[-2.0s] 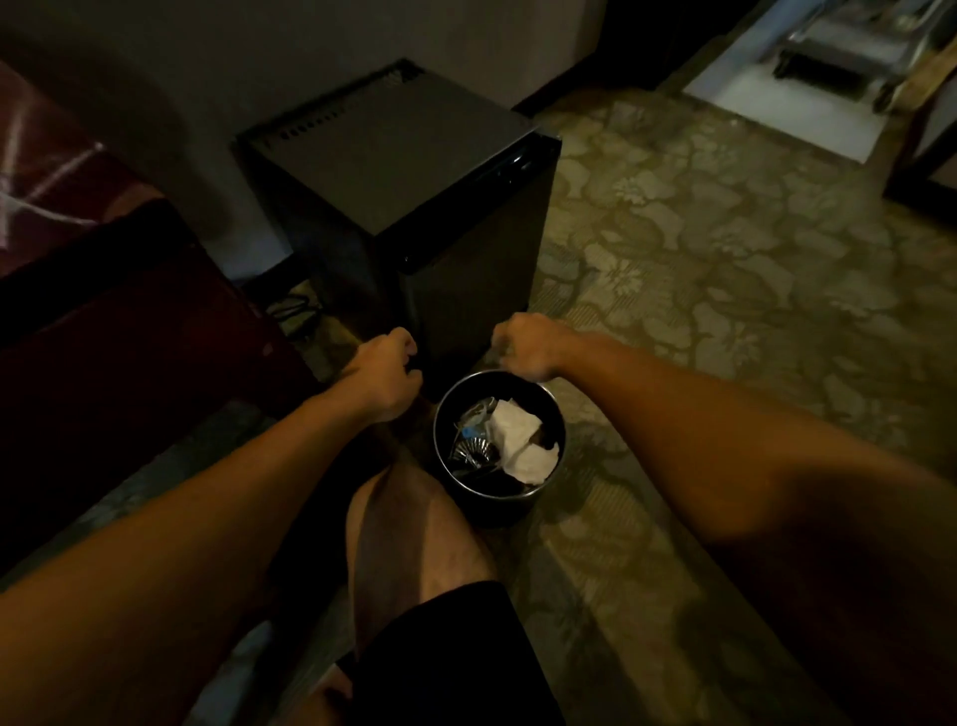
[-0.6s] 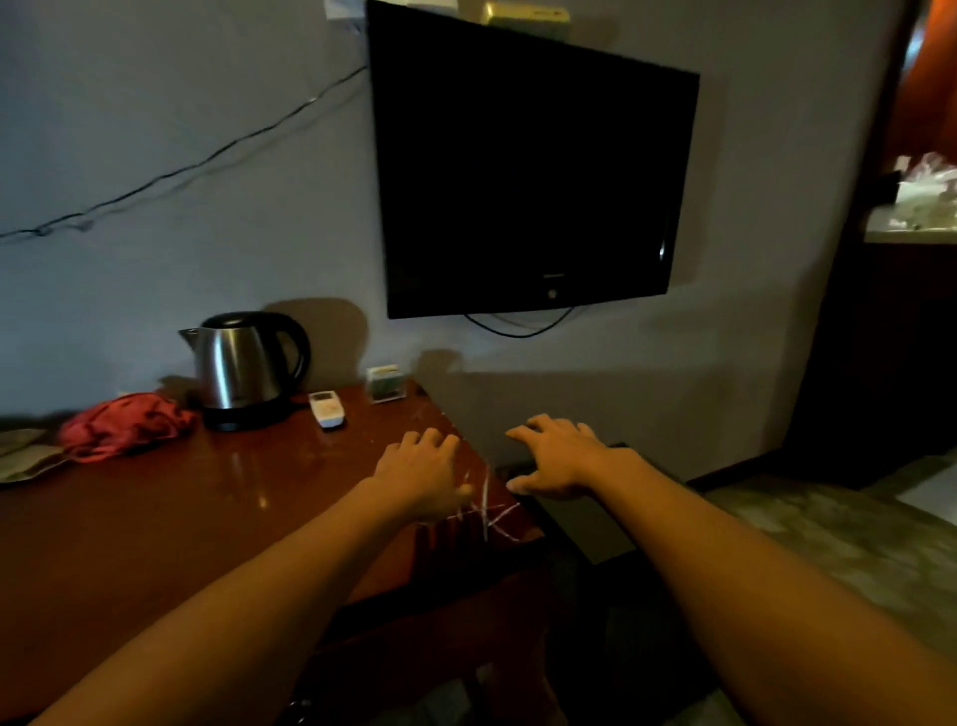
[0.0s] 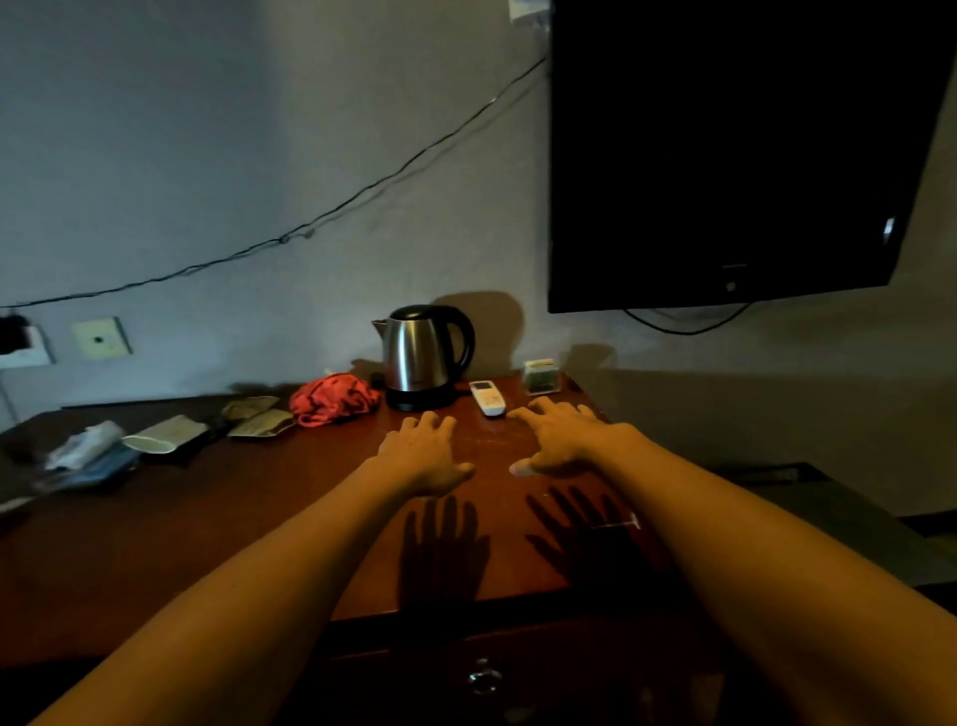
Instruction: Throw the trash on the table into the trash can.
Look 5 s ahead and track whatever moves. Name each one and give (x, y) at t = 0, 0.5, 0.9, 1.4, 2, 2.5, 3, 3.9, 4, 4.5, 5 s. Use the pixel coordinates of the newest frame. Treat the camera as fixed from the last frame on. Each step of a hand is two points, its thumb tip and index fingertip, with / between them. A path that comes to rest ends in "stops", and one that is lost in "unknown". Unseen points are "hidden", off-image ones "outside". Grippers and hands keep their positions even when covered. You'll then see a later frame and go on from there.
crumpled white tissue: (85, 443) (85, 443) (85, 443) (85, 443) (83, 442) (112, 453) (203, 467) (287, 469) (307, 471) (307, 482) (272, 444)
blue and clear plastic wrapper: (90, 472) (90, 472) (90, 472) (90, 472) (55, 486) (49, 510) (141, 526) (287, 511) (245, 521) (279, 536) (390, 494)
flattened white paper cup: (166, 434) (166, 434) (166, 434) (166, 434) (179, 440) (183, 474) (273, 502) (387, 524) stops
flattened brown paper cup: (263, 425) (263, 425) (263, 425) (263, 425) (252, 415) (276, 440) hidden hidden hidden (495, 461) (495, 461)
crushed brown paper cup: (250, 407) (250, 407) (250, 407) (250, 407) (250, 407) (242, 437) (305, 449) (401, 430) stops
small black wrapper: (214, 428) (214, 428) (214, 428) (214, 428) (210, 424) (207, 449) (263, 467) (320, 468) (333, 474) (341, 469) (348, 464)
left hand: (470, 464)/(448, 413) (329, 459)/(308, 422) (240, 473)/(219, 441) (184, 432)/(149, 410) (175, 436)/(142, 431) (179, 474)/(163, 456) (264, 497)/(254, 461) (316, 508)/(288, 463) (321, 493)/(297, 448) (287, 537)/(244, 477) (174, 504)/(152, 477)
right hand: (503, 468)/(505, 407) (359, 462)/(358, 406) (268, 472)/(267, 424) (204, 444)/(221, 409) (184, 433)/(209, 414) (177, 473)/(205, 446) (264, 493)/(288, 463) (316, 510)/(350, 489) (319, 498)/(335, 479) (294, 503)/(307, 479) (181, 509)/(179, 476)

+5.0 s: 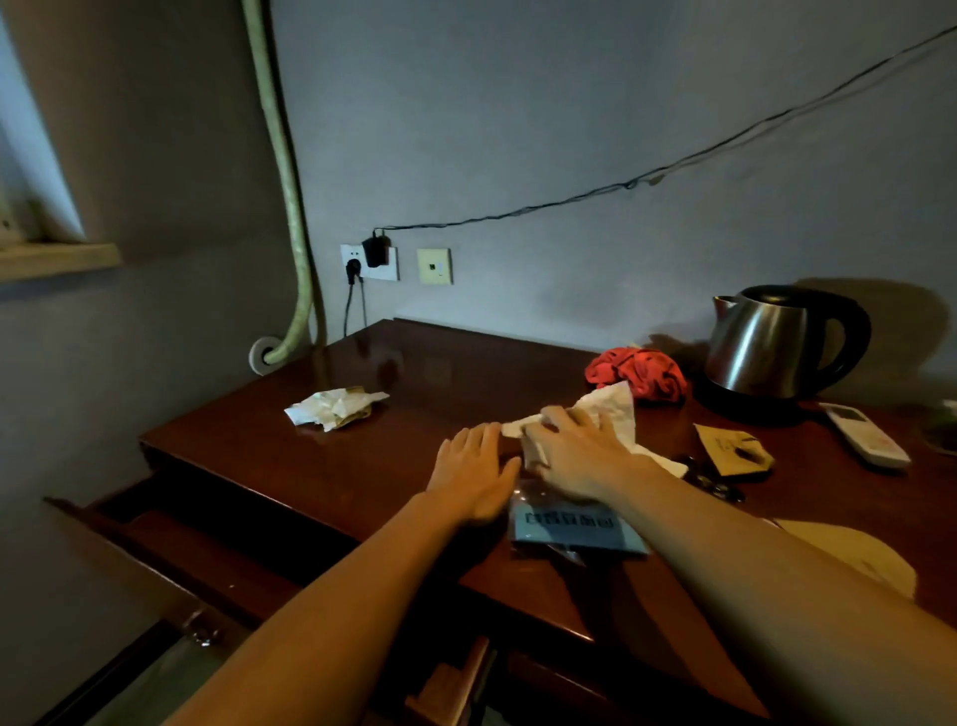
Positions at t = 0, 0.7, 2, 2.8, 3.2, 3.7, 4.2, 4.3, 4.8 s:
crumpled white tissue: (606, 419) (533, 440) (628, 451) (727, 489) (736, 483) (727, 496) stops
crumpled white paper napkin: (332, 407) (331, 401) (586, 472) (669, 438) (700, 451) (671, 447) (695, 467) (699, 479) (747, 475)
small white tissue sheet: hidden hidden hidden (731, 451) (755, 452) (769, 431) (629, 399) (629, 402) (656, 403)
flattened brown paper cup: (356, 406) (360, 411) (581, 446) (584, 466) stops
left hand: (515, 452)/(493, 415) (371, 431)/(348, 378) (629, 500)/(603, 453) (741, 495)/(710, 468) (751, 483)/(714, 478) (753, 433)/(743, 426) (632, 420)/(622, 418) (632, 422)/(620, 419) (657, 413)/(649, 416)
right hand: (522, 461)/(517, 423) (374, 449)/(370, 402) (650, 486)/(637, 437) (757, 510)/(738, 485) (791, 473)/(774, 459) (796, 440)/(817, 405) (706, 505)/(705, 468) (706, 511)/(701, 480) (791, 445)/(784, 438)

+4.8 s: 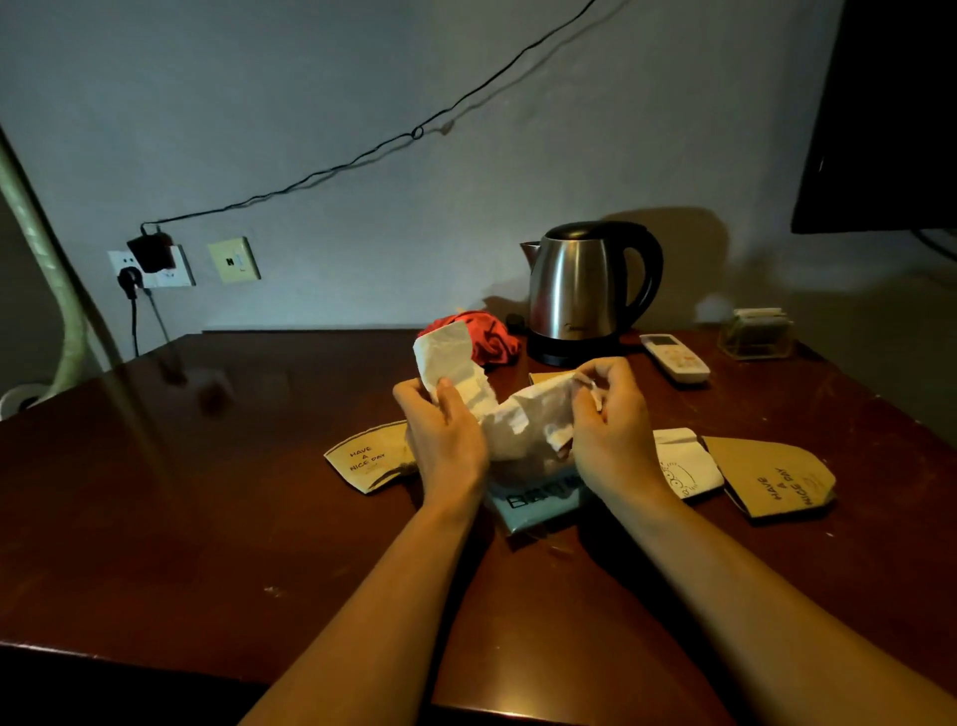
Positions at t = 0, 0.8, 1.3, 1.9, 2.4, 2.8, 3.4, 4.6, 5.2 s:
crumpled white paper napkin: (535, 422) (531, 391) (591, 368) (858, 378) outside hidden hidden outside outside
small white tissue sheet: (450, 364) (458, 365) (499, 374) (620, 358) outside outside hidden outside outside
left hand: (441, 373)/(437, 380) (468, 387)/(478, 383) (487, 384)/(486, 382) (568, 383)/(577, 366) (899, 427)/(930, 430) outside outside outside outside
right hand: (580, 378)/(573, 371) (546, 386)/(543, 373) (607, 352)/(604, 351) (826, 364)/(842, 335) outside outside outside outside outside

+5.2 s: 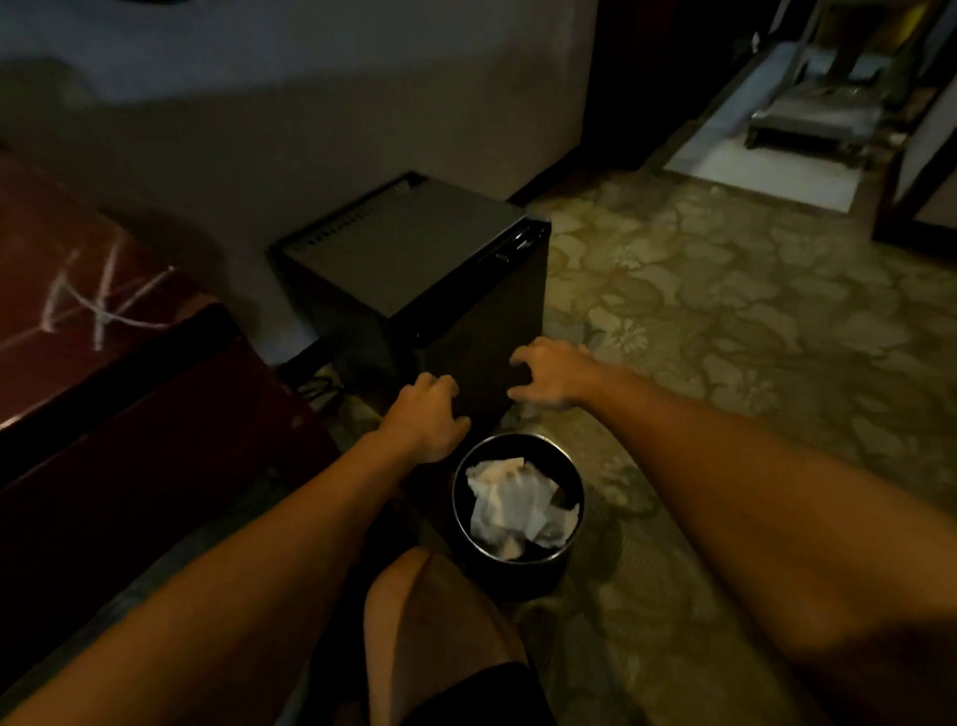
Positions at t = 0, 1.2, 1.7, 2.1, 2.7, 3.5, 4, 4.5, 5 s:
left hand: (468, 413)/(451, 383) outside outside outside outside outside outside outside outside
right hand: (508, 385)/(511, 349) (14, 311)/outside outside outside outside outside outside outside (3, 149)/(1, 115)

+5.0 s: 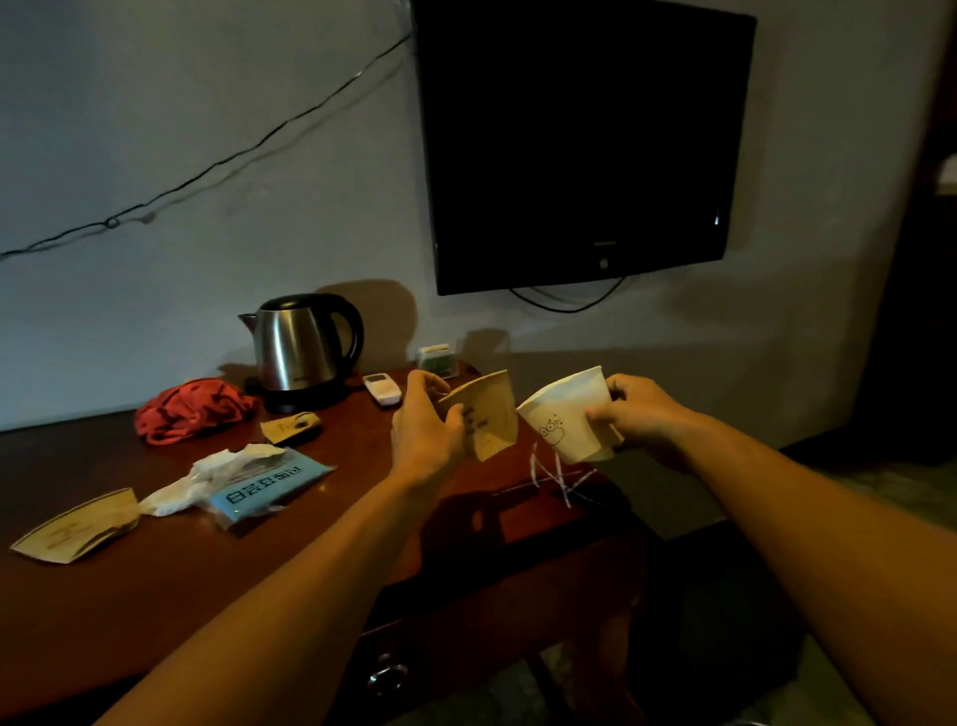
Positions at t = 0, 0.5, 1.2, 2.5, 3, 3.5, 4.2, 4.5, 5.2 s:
flattened white paper cup: (571, 415) (721, 440) (831, 610) outside outside outside outside outside hidden
flattened brown paper cup: (481, 415) (675, 439) (764, 560) (757, 670) outside outside outside outside hidden
left hand: (465, 402)/(456, 385) (639, 418)/(635, 413) (715, 545)/(710, 542) (716, 650)/(715, 645) (753, 700)/(764, 681) (740, 703)/(743, 684) (775, 582)/(748, 526) (731, 512)/(693, 453) (509, 478)/(484, 423)
right hand: (598, 413)/(594, 398) (746, 440)/(741, 423) (849, 614)/(853, 604) outside/(775, 713) outside outside (821, 600)/(809, 529) (766, 530)/(754, 458) (528, 496)/(522, 423)

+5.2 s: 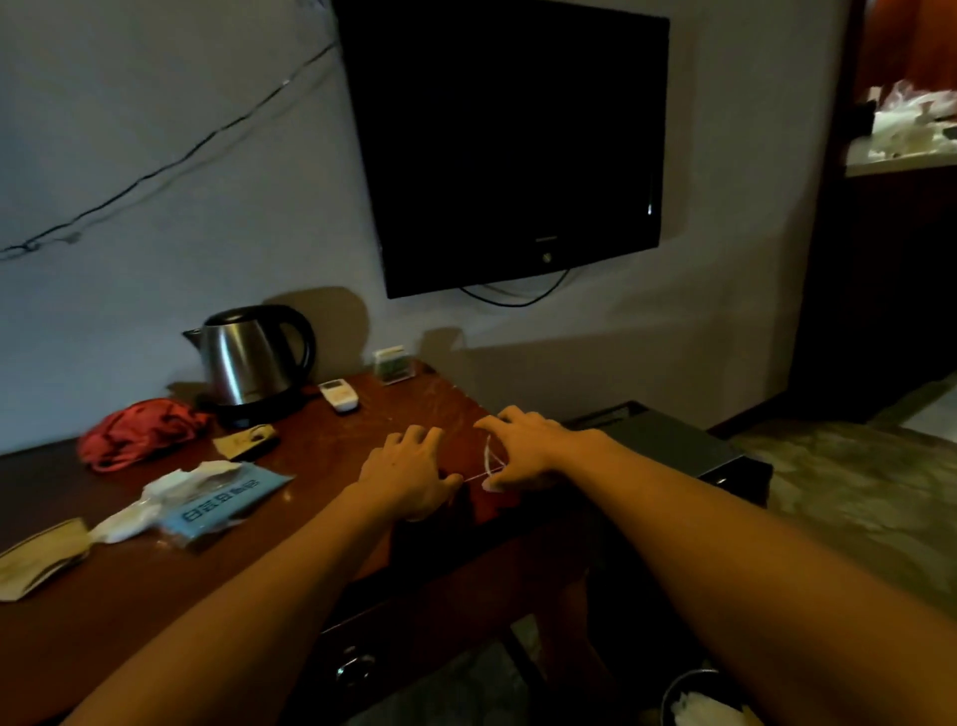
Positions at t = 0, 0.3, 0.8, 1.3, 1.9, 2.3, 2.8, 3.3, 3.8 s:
crumpled white tissue: (162, 498) (162, 498) (162, 498) (162, 498) (162, 498) (165, 473) (193, 471) (238, 478) (207, 494)
blue and clear plastic wrapper: (218, 503) (218, 503) (266, 490) (320, 463) (133, 449) (132, 448) (136, 452) (217, 429) (224, 433)
left hand: (459, 471)/(434, 422) (350, 484)/(330, 443) (260, 498)/(226, 473) (262, 494)/(261, 466) (104, 458)/(140, 463) (125, 464)/(114, 466) (142, 460)/(133, 460) (193, 456)/(192, 446) (189, 463)/(193, 454)
right hand: (478, 486)/(469, 418) (382, 492)/(372, 429) (268, 506)/(273, 460) (306, 457)/(303, 431) (263, 470)/(267, 438) (197, 500)/(200, 459) (265, 438)/(257, 431) (296, 441)/(279, 437) (242, 498)/(239, 489)

